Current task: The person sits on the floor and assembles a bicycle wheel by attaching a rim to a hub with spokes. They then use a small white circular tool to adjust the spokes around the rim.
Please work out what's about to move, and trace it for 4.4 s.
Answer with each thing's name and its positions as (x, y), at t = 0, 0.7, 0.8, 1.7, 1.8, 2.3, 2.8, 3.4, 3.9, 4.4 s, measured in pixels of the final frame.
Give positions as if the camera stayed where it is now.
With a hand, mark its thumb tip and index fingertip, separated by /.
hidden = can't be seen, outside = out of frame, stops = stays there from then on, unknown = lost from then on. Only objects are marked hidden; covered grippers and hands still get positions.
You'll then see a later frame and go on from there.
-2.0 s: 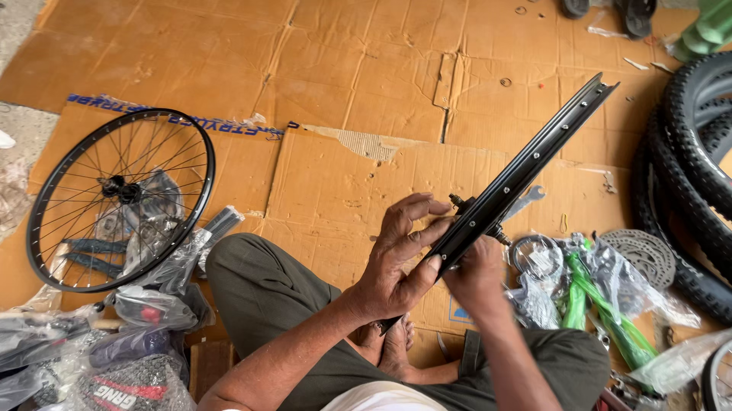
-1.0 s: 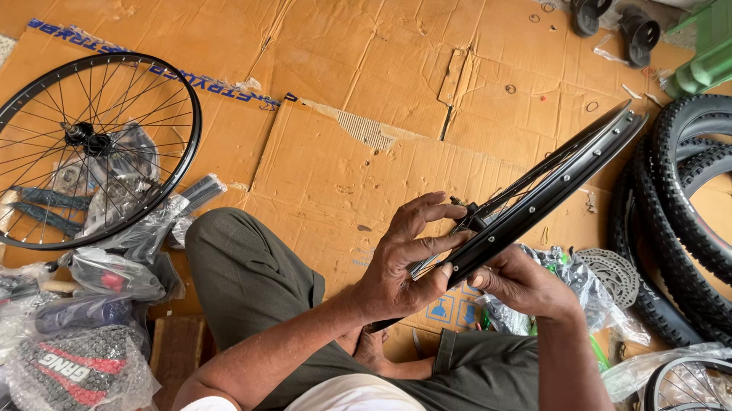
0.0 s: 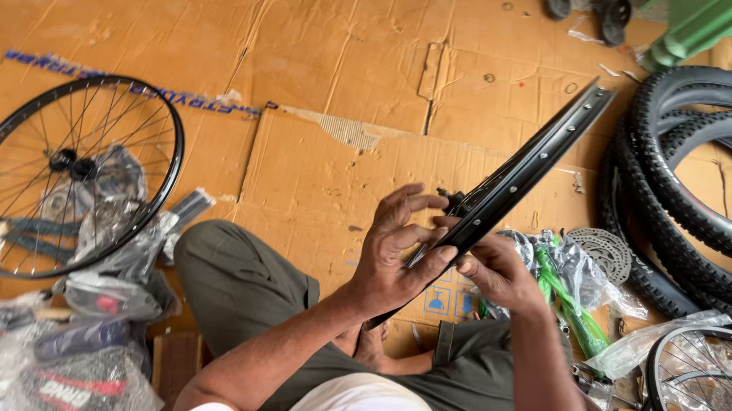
black spoked bicycle wheel: (480, 217) (471, 217) (469, 218) (454, 218) (452, 218) (457, 217) (461, 220) (465, 229) (467, 233) (470, 222)
left hand: (454, 253)/(446, 238) (422, 242)/(435, 213) (420, 248)/(434, 216) (409, 248)/(407, 230) (405, 251)/(405, 238) (416, 251)/(430, 224) (422, 243)/(430, 219) (431, 249)/(441, 228) (420, 253)/(417, 237) (426, 253)/(443, 215)
right hand: (457, 264)/(448, 233) (445, 262)/(469, 246) (430, 252)/(440, 233) (409, 242)/(418, 220) (426, 267)/(419, 231) (446, 254)/(429, 232) (429, 240)/(447, 234) (424, 239)/(435, 211) (407, 261)/(401, 234) (432, 246)/(451, 220)

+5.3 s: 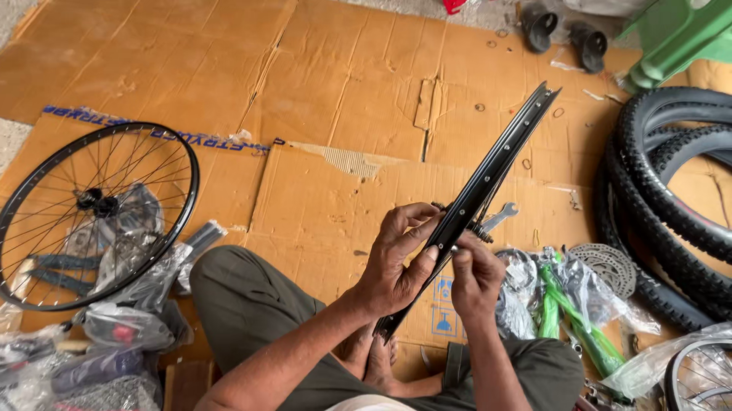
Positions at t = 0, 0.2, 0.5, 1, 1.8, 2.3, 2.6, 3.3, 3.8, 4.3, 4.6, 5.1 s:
black spoked bicycle wheel: (462, 219) (466, 221) (475, 221) (478, 219) (464, 219) (461, 216) (463, 218) (466, 224) (466, 223) (458, 220) (456, 217) (471, 232)
left hand: (435, 250)/(445, 218) (439, 254)/(446, 223) (429, 245)/(441, 220) (422, 252)/(423, 236) (437, 247)/(438, 223) (440, 246)/(435, 230) (434, 243)/(436, 215) (429, 249)/(439, 228) (440, 251)/(443, 221) (437, 246)/(441, 221) (432, 254)/(432, 248) (427, 259)/(416, 216)
right hand: (457, 251)/(451, 237) (459, 259)/(442, 246) (433, 262)/(427, 231) (441, 242)/(429, 223) (460, 244)/(449, 232) (444, 256)/(447, 238) (425, 246)/(428, 225) (472, 222)/(464, 218) (452, 254)/(468, 239) (442, 234)/(457, 245) (438, 266)/(428, 236) (429, 267)/(439, 245)

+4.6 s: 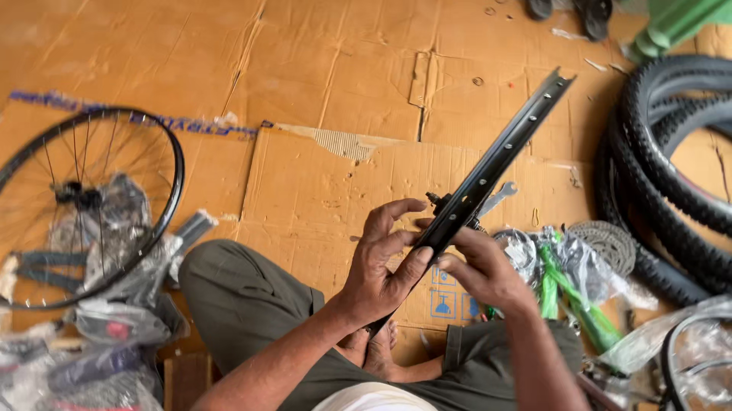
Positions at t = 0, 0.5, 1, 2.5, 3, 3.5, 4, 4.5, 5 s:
black spoked bicycle wheel: (457, 213) (491, 237) (471, 250) (497, 244) (458, 254) (456, 270) (480, 266) (485, 265) (479, 274)
small white round spoke key: hidden hidden (455, 261) (432, 244) (477, 247) (470, 253) hidden hidden hidden
left hand: (431, 255)/(432, 247) (426, 259)/(415, 213) (417, 264)/(425, 231) (421, 260)/(435, 246) (424, 259)/(431, 217) (431, 275)/(423, 231) (450, 208)/(440, 209) (453, 207)/(443, 210) (481, 242)/(475, 204)
right hand: (438, 265)/(428, 233) (429, 266)/(439, 243) (448, 275)/(470, 257) (421, 258)/(449, 244) (451, 287)/(476, 241) (443, 285)/(471, 258) (506, 237)/(490, 243) (507, 241)/(498, 239) (499, 238)/(483, 233)

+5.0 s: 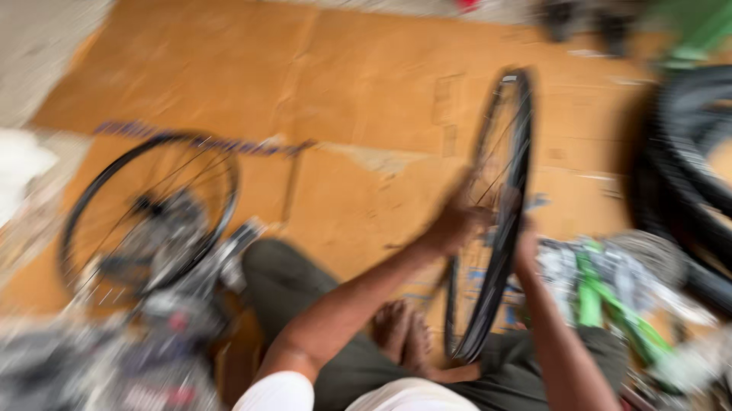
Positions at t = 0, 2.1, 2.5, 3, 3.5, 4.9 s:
black spoked bicycle wheel: (492, 217) hidden (204, 166) stops
black spoked bicycle wheel: hidden outside outside (472, 211) (441, 201) (454, 203)
small white round spoke key: hidden hidden hidden (631, 145) (479, 205) (399, 244)
left hand: (495, 199)/(487, 170) (300, 158)/(307, 159) (375, 199)/(372, 184) (425, 223)/(420, 170) (397, 206)/(396, 169) (382, 268)/(384, 227)
right hand: (522, 212)/(507, 211) outside outside (640, 157)/(609, 145) (473, 210)/(472, 218) (388, 259)/(403, 230)

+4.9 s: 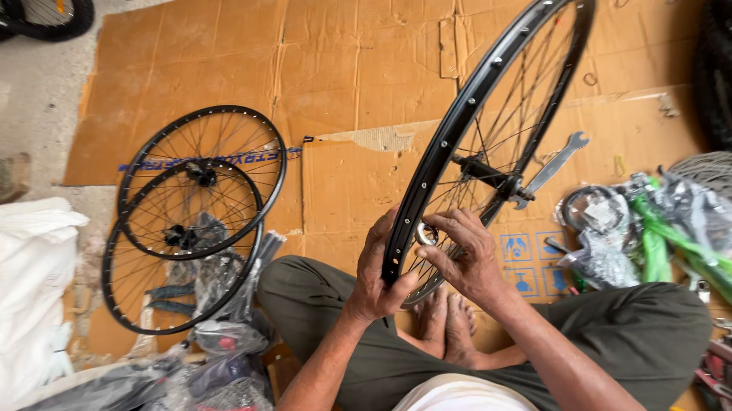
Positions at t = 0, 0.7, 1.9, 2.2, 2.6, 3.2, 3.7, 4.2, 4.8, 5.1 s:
black spoked bicycle wheel: (486, 175) (502, 175) (512, 171) (504, 166) (502, 158) (511, 172) (504, 173) (508, 182) (489, 187) (478, 185)
small white round spoke key: (427, 234) (398, 245) (423, 241) (439, 239) (446, 254) (438, 271) (424, 269) (431, 287) (421, 295) (417, 268)
steel open-ended wrench: (551, 168) (551, 168) (551, 168) (551, 168) (547, 166) (538, 188) (547, 177) (601, 123) (575, 140) (569, 181)
left hand: (409, 270)/(405, 222) (376, 242)/(385, 211) (403, 239)/(412, 224) (421, 237)/(438, 231) (426, 254)/(441, 242) (416, 279)/(428, 262) (399, 273)/(419, 261) (410, 290)/(427, 273) (400, 302)/(417, 277) (402, 257)/(414, 256)
right hand: (417, 253)/(429, 217) (406, 251)/(397, 236) (430, 259)/(427, 242) (550, 185)/(553, 182) (507, 207)/(515, 201) (523, 219)/(545, 207) (547, 200)/(559, 195) (600, 152)/(610, 138) (575, 159)/(582, 151) (573, 190)/(566, 184)

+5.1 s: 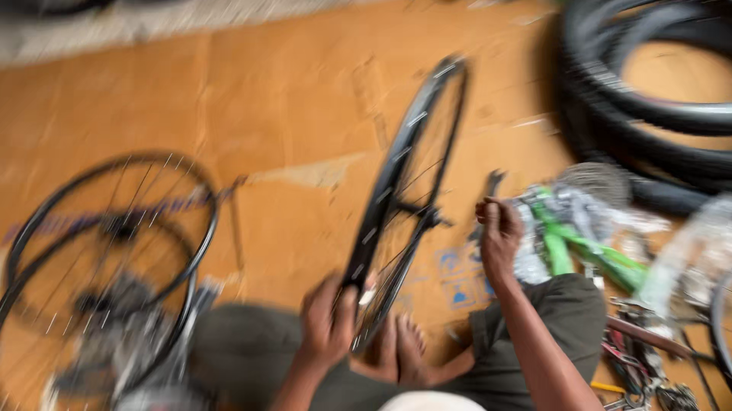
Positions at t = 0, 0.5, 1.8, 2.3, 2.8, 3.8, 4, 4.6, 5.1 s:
small white round spoke key: (366, 296) (334, 286) (317, 281) (357, 245) (312, 278) (311, 267) (309, 270) (309, 271) (301, 258)
steel open-ended wrench: (488, 200) (474, 214) stops
left hand: (350, 287)/(361, 284) (309, 277)/(302, 242) (290, 281)/(290, 255) (302, 277)/(306, 257) (296, 275)/(301, 248) (291, 270)/(300, 245) (292, 270)/(301, 247) (290, 269)/(302, 247) (282, 260)/(293, 238)
right hand: (490, 207)/(485, 202) (332, 292)/(331, 272) (321, 300)/(325, 275) (351, 261)/(359, 244) (318, 286)/(309, 265) (317, 280)/(313, 260) (314, 277)/(305, 261) (314, 283)/(308, 256) (300, 273)/(296, 250)

